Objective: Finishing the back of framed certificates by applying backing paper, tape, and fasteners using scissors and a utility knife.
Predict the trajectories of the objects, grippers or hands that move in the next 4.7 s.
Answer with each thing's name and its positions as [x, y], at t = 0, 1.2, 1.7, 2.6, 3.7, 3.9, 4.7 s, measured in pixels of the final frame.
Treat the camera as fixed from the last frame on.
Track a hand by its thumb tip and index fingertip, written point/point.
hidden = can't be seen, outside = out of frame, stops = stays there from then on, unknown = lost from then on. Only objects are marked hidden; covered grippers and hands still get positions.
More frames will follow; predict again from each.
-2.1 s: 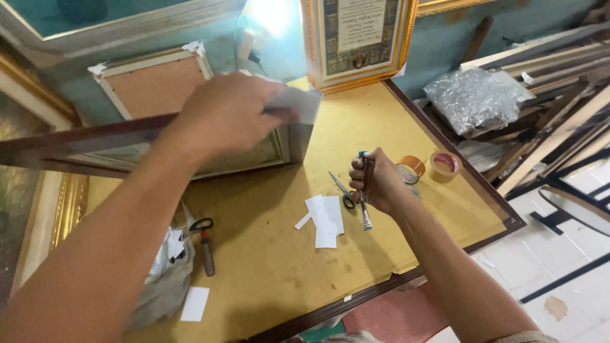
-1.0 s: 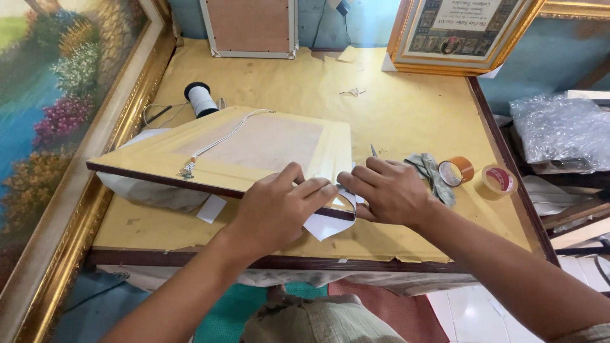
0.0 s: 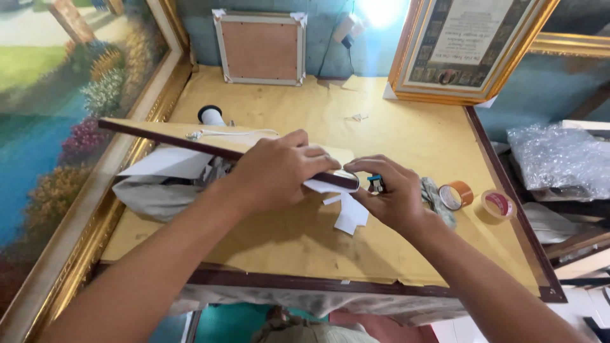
dark wood framed certificate: [224, 143] [274, 79] [217, 106] [225, 187] [225, 186] [221, 178] [203, 177]
blue and metal stapler: [376, 183] [380, 67] [379, 144] [308, 214] [334, 173] [321, 172] [285, 201]
white paper strip: [332, 186] [352, 65] [344, 137] [317, 222] [316, 213] [313, 205] [307, 204]
left hand: [309, 182]/[327, 170] [361, 28]/[364, 13] [325, 138]/[328, 123] [297, 224]/[298, 220] [300, 229]/[288, 211] [297, 219]/[282, 201] [288, 212]/[264, 204]
right hand: [346, 180]/[350, 162] [366, 70]/[367, 42] [370, 154]/[369, 131] [319, 241]/[296, 201] [332, 184]/[320, 169] [324, 180]/[314, 174] [302, 222]/[270, 189]

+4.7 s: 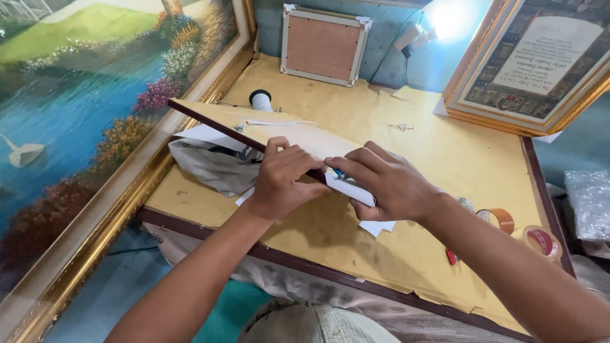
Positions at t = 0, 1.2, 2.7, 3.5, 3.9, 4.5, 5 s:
dark wood framed certificate: [272, 135] [326, 54] [386, 81] [383, 71] [390, 70] [405, 69] [417, 67]
blue and metal stapler: [340, 174] outside [486, 105] [403, 191] [473, 160] [526, 104] [524, 111]
white paper strip: [351, 191] [418, 23] [421, 168] stops
white paper strip: [386, 226] [386, 226] [386, 226] [392, 223] [424, 169] [495, 76] [503, 69]
left hand: [341, 186]/[321, 172] [274, 14]/[226, 14] [425, 59]/[413, 36] [427, 58]/[414, 30] [437, 46]/[421, 24] [514, 77]/[500, 51] [539, 55]/[500, 50]
right hand: [352, 199]/[329, 161] [439, 3]/[436, 3] [473, 100]/[480, 99] [388, 213]/[403, 188] [457, 158]/[457, 161] [522, 86]/[525, 93] [512, 91]/[524, 94]

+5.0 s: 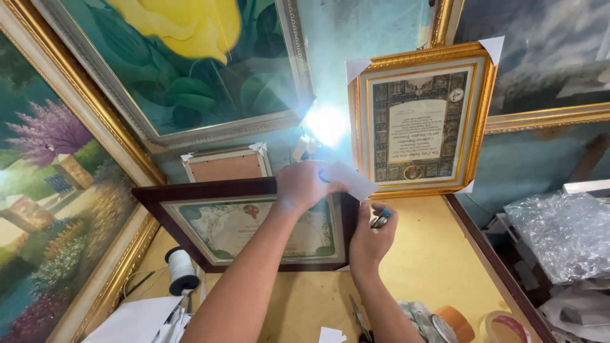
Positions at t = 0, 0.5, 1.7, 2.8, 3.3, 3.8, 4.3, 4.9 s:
dark wood framed certificate: [248, 229] [240, 237] [229, 330] [219, 338] [217, 337] [222, 328] [224, 326] [220, 320]
blue and metal stapler: [381, 219] [367, 216] [369, 338] outside [360, 339] outside outside [372, 337]
white paper strip: [351, 180] [341, 191] outside outside outside outside outside outside
left hand: [351, 183]/[326, 179] [348, 195]/[325, 187] outside outside outside outside outside outside
right hand: [362, 204]/[374, 203] [352, 210]/[361, 193] outside/[359, 322] outside outside/[348, 334] outside/[365, 331] outside/[361, 323] outside/[359, 307]

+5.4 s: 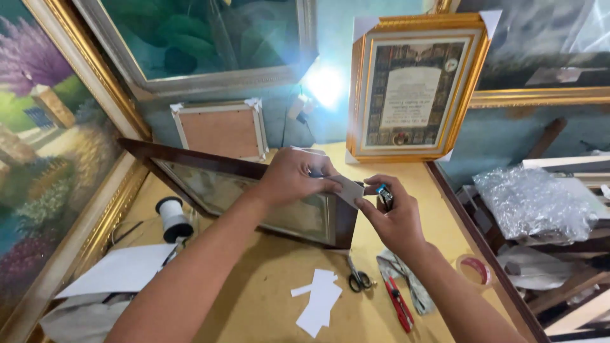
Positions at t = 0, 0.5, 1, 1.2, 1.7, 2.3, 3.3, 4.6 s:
dark wood framed certificate: [243, 195] [263, 193] [228, 202] [216, 226] [215, 253] [208, 253] [204, 250] [193, 225]
blue and metal stapler: [384, 195] [364, 185] [364, 202] [376, 211] [344, 247] [323, 265] [314, 261] [346, 234]
white paper strip: [345, 188] [346, 170] [342, 197] [346, 230] [340, 273] [336, 275] [329, 270] [333, 235]
left hand: [343, 189]/[333, 184] [350, 166]/[342, 162] [331, 202]/[334, 188] [327, 238]/[331, 223] [320, 281]/[319, 269] [314, 284]/[313, 269] [307, 280]/[294, 254] [304, 240]/[294, 206]
right hand: [360, 203]/[370, 185] [357, 189]/[352, 160] [346, 208]/[346, 191] [365, 229]/[361, 209] [344, 256]/[340, 243] [329, 283]/[315, 259] [327, 284]/[295, 251] [314, 243]/[316, 221]

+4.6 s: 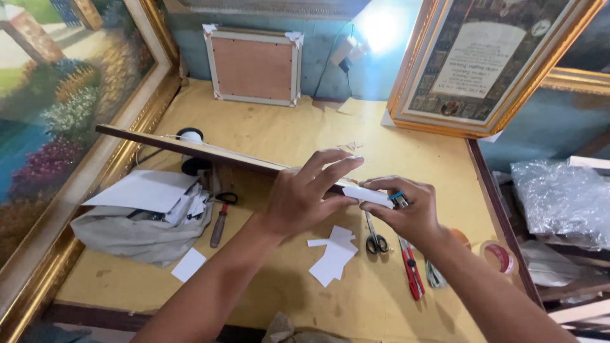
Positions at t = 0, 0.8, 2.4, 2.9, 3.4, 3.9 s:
dark wood framed certificate: [238, 159] [284, 129] hidden hidden hidden [342, 108]
blue and metal stapler: [398, 199] [430, 127] [361, 210] [349, 240] [408, 206] [495, 127]
white paper strip: [368, 196] [411, 114] [364, 179] stops
white paper strip: [333, 261] [333, 261] [333, 261] [332, 257] [394, 227] [558, 48]
left hand: [359, 197]/[360, 158] [188, 41]/[133, 31] unknown
right hand: [361, 202]/[367, 179] [417, 105]/[418, 117] [349, 225]/[360, 210] [334, 263]/[353, 229] [395, 215]/[394, 202] [502, 94]/[509, 95]

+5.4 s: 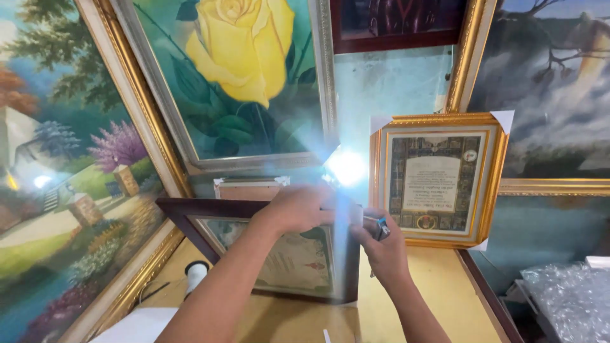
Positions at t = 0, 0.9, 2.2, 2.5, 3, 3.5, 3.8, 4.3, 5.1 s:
dark wood framed certificate: [281, 252] outside outside [255, 273] [331, 280] [334, 310] stops
blue and metal stapler: [379, 230] outside outside [334, 277] [399, 306] outside outside outside outside
white paper strip: [345, 212] outside outside [264, 225] [295, 311] [312, 340] [317, 339] outside outside
left hand: [341, 213]/[336, 207] outside outside [244, 267]/[245, 252] [286, 313]/[285, 326] [310, 341]/[290, 339] outside outside outside
right hand: [353, 227]/[359, 217] outside outside [320, 272]/[324, 267] [391, 286]/[401, 286] outside [357, 331]/[375, 324] outside outside

